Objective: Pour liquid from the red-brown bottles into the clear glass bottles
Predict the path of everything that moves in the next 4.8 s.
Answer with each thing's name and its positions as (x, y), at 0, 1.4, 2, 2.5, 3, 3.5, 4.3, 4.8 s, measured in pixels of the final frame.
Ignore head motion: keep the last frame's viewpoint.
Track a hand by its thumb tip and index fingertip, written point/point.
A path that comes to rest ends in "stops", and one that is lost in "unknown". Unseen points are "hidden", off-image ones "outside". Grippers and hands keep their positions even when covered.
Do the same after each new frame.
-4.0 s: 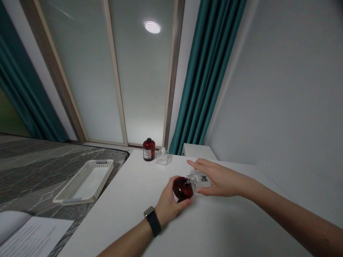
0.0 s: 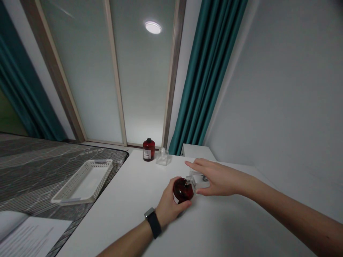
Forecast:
right hand: (197, 193)/(184, 163) (199, 192)/(189, 168) (199, 192)/(191, 172) stops

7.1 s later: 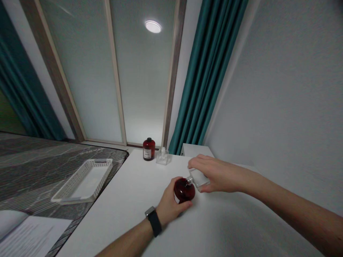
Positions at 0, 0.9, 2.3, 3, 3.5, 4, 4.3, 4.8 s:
clear square glass bottle: (198, 178) (198, 177) (201, 176) (194, 167) (188, 166) (187, 162) (187, 165) (185, 166)
left hand: (190, 203)/(184, 179) (191, 203)/(183, 179) (190, 203)/(184, 180) (174, 181)/(179, 175) (181, 162)/(182, 161) (184, 160)/(184, 156) (183, 166)/(182, 153) (180, 172)/(178, 154)
right hand: (200, 189)/(189, 174) (200, 189)/(189, 175) (200, 187)/(190, 162) (193, 165)/(198, 158) (189, 166)/(194, 159) (193, 167)/(194, 152) (197, 167)/(195, 155) (191, 172)/(195, 159)

